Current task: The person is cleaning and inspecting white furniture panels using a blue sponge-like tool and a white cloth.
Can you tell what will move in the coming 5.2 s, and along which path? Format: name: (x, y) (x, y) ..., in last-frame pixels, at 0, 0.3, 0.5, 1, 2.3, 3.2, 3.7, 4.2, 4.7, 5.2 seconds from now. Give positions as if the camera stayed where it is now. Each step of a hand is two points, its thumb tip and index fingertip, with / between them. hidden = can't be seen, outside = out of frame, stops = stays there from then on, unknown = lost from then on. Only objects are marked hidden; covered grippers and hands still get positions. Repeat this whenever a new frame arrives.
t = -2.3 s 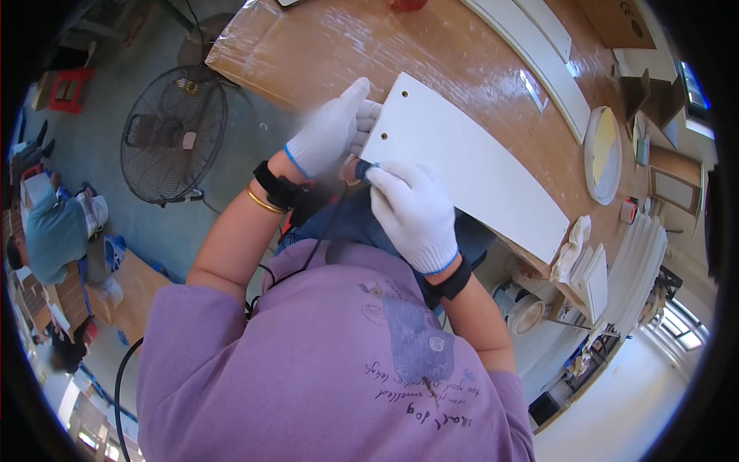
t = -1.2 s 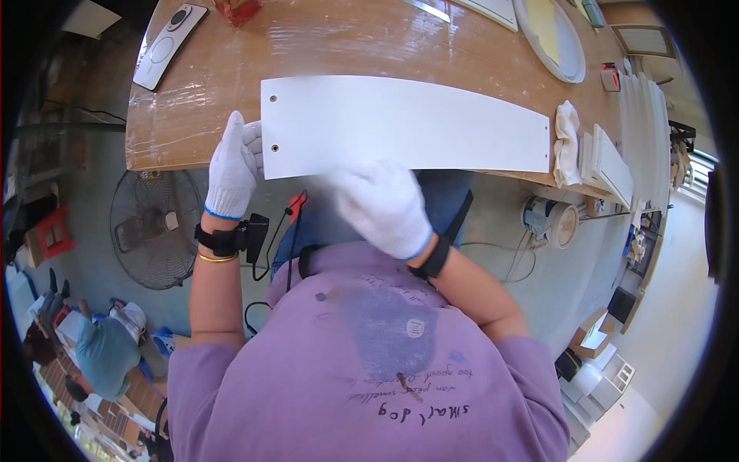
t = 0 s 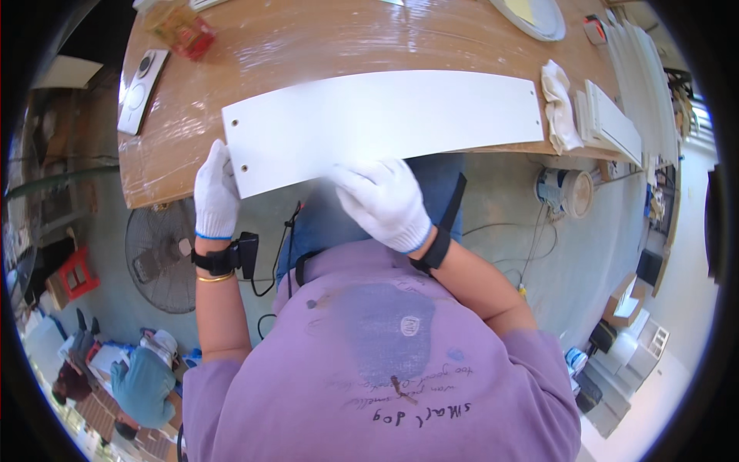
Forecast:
small blue sponge tool: hidden (418, 164) (375, 165) (451, 153) (464, 152) (423, 161) (379, 174) (352, 170) (493, 149) (518, 144)
left hand: (216, 146)/(247, 140) (217, 152)/(238, 144) (219, 152)/(235, 143) (229, 157)/(238, 148) (230, 160)/(236, 151) (228, 159)/(235, 151) (232, 159)/(236, 148) (234, 158)/(239, 147) (228, 161)/(234, 151) (226, 160)/(233, 151)
right hand: (346, 190)/(336, 174) (427, 175)/(423, 159) (386, 178)/(383, 160) (459, 164)/(463, 150) (471, 163)/(473, 150) (427, 176)/(431, 162) (388, 190)/(389, 173) (360, 184)/(360, 167) (495, 160)/(502, 149) (518, 153)/(525, 143)

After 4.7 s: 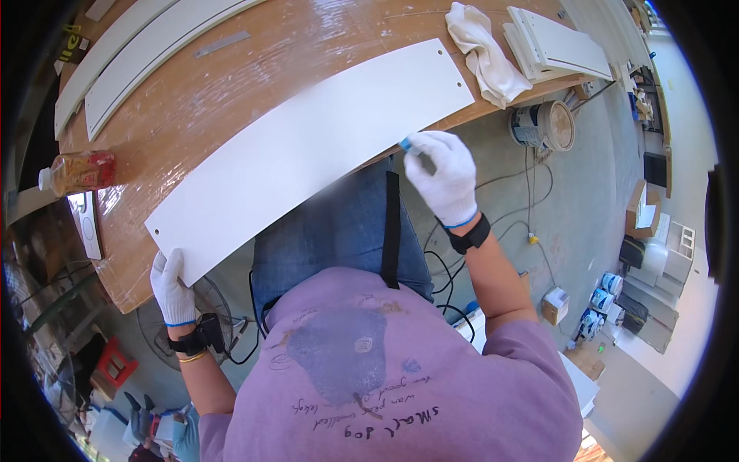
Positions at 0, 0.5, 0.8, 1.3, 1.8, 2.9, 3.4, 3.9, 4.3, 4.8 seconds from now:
white curved panel: (309, 141) (311, 142) (313, 138) (313, 137) (313, 138) (317, 136) (307, 151) (311, 150) (311, 153) (302, 165)
small blue sponge tool: (405, 144) (441, 121) (429, 126) (429, 127) (406, 141) (443, 41) (353, 63) (396, 46) (394, 53) (276, 108)
right hand: (414, 155)/(414, 142) (445, 131)/(450, 117) (438, 136)/(438, 121) (438, 139)/(440, 123) (418, 151)/(417, 136) (448, 46)/(447, 36) (358, 63)/(355, 54) (401, 46)/(395, 39) (405, 50)/(395, 42) (282, 104)/(279, 98)

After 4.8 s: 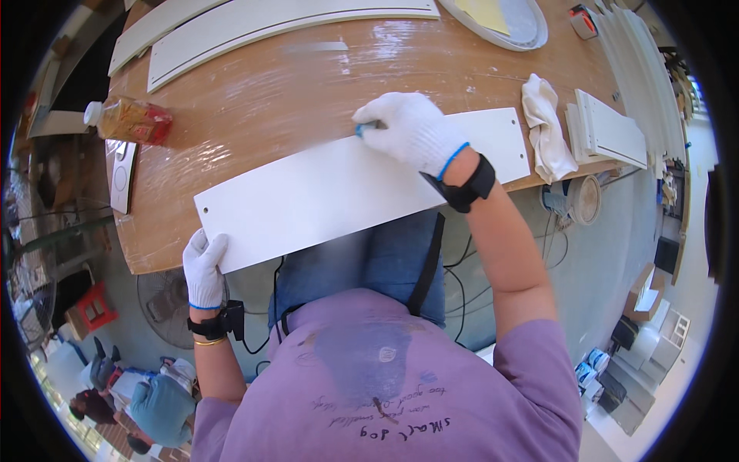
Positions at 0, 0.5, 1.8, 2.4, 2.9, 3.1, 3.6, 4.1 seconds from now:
white curved panel: (360, 187) (356, 194) (339, 204) (342, 200) (335, 205) (334, 204) (364, 177) (363, 183)
small blue sponge tool: (360, 129) (314, 144) (242, 170) (254, 167) (228, 177) (228, 180) (206, 192) (445, 116)
left hand: (221, 237)/(224, 224) (226, 237)/(226, 224) (235, 235)/(234, 223) (234, 233)/(235, 221) (236, 233)/(236, 221) (236, 233)/(235, 221) (231, 236)/(231, 224) (228, 235)/(230, 224)
right hand: (369, 128)/(365, 120) (323, 146)/(321, 137) (250, 172)/(251, 161) (274, 159)/(273, 148) (248, 170)/(249, 164) (249, 169)/(250, 165) (225, 188)/(226, 178) (450, 119)/(447, 110)

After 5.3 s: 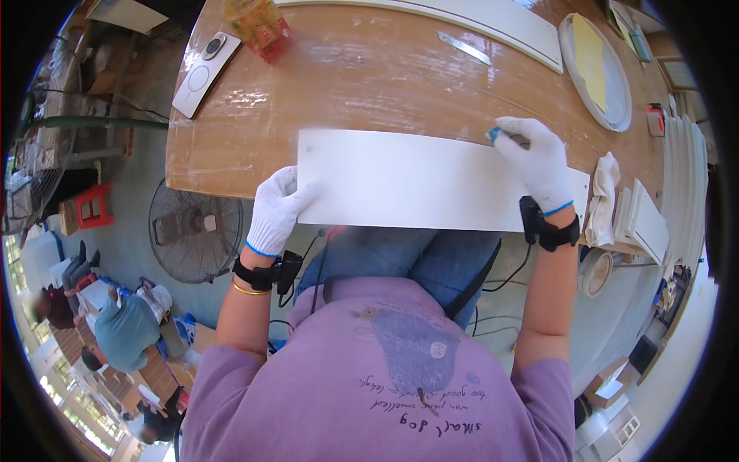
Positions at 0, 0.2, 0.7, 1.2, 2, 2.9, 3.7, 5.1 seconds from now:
white curved panel: (445, 182) (449, 183) (460, 186) (443, 183) (476, 180) (488, 177) (455, 202) (471, 191)
small blue sponge tool: (493, 134) (558, 115) (593, 99) stops
left hand: (316, 186)/(314, 173) (302, 189)/(301, 175) (301, 190)/(302, 178) (312, 184)/(311, 173) (298, 180)/(302, 172) (268, 197)/(270, 159) (282, 214)/(282, 198) (237, 224)/(251, 182)
right hand: (500, 139)/(499, 127) (566, 119)/(569, 110) (586, 90)/(590, 87) (455, 146)/(458, 142) (406, 179)/(415, 137) (495, 208)/(489, 208) (605, 204)/(606, 188) (408, 271)/(396, 235)

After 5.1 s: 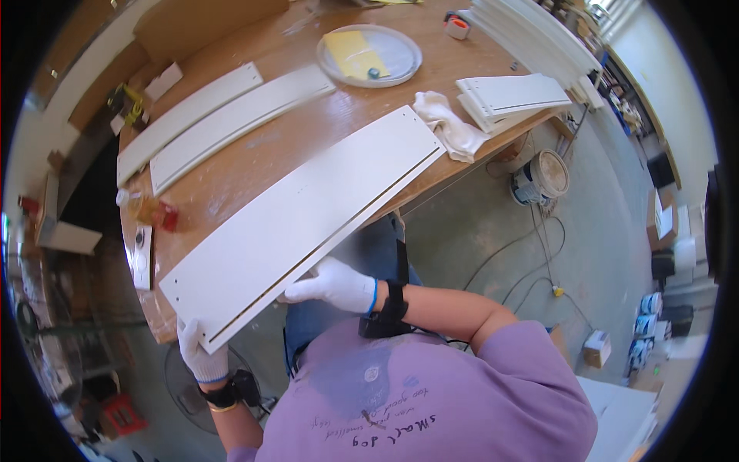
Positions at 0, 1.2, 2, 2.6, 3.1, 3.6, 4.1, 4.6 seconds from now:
white curved panel: (303, 217) (515, 91) stops
stack of white grooved panels: (237, 119) (237, 119) (237, 119) (246, 122) (244, 103) (318, 128) (312, 205) (297, 214)
white cloth: (450, 126) (450, 126) (450, 126) (450, 126) (450, 126) (450, 126) (435, 117) (362, 151)
left hand: (194, 325)/(193, 299) (300, 247)/(305, 245) (198, 162)/(178, 165) (172, 173)/(161, 188) (166, 166)/(159, 186) (199, 209)/(203, 199) (211, 293)/(216, 283) (229, 291)/(225, 277)
right hand: (288, 289)/(276, 276) (521, 94)/(521, 93) (332, 94)/(341, 84) (327, 90)/(335, 91) (326, 61)/(326, 65) (466, 92)/(452, 94) (434, 122)/(434, 104) (356, 162)/(354, 143)

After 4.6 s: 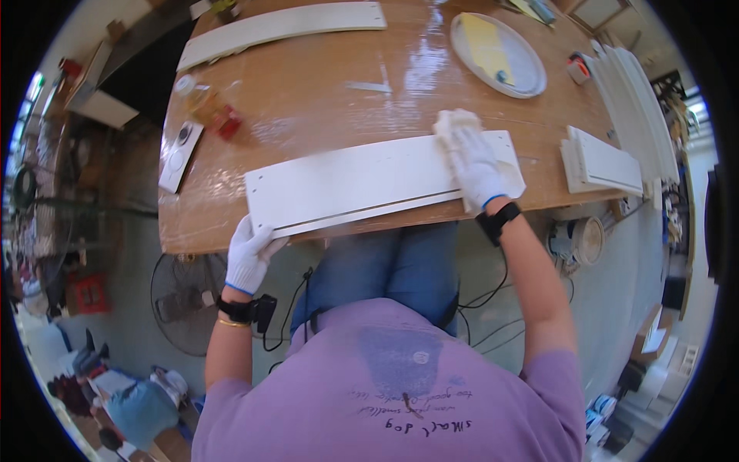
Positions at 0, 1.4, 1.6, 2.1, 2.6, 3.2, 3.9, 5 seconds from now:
stack of white grooved panels: (381, 181) (384, 174) (393, 183) (407, 178) (397, 181) stops
white cloth: (460, 144) (330, 232) (471, 199) (479, 185) (500, 175) (424, 178) (463, 159) (510, 145)
plastic bottle with red label: (210, 109) (210, 109) (210, 109) (210, 109) (210, 109) (328, 114) (340, 114) (220, 99)
left hand: (267, 229)/(267, 211) (255, 229)/(260, 218) (245, 214)/(255, 212) (255, 215)/(257, 226) (219, 168)/(203, 158) (321, 128)/(322, 91) (342, 136)/(337, 93) (247, 217)/(228, 190)
right hand: (451, 153)/(455, 133) (307, 258)/(295, 250) (469, 214)/(464, 203) (480, 194)/(474, 182) (497, 185)/(494, 164) (438, 166)/(419, 145) (480, 144)/(463, 125) (508, 142)/(509, 133)

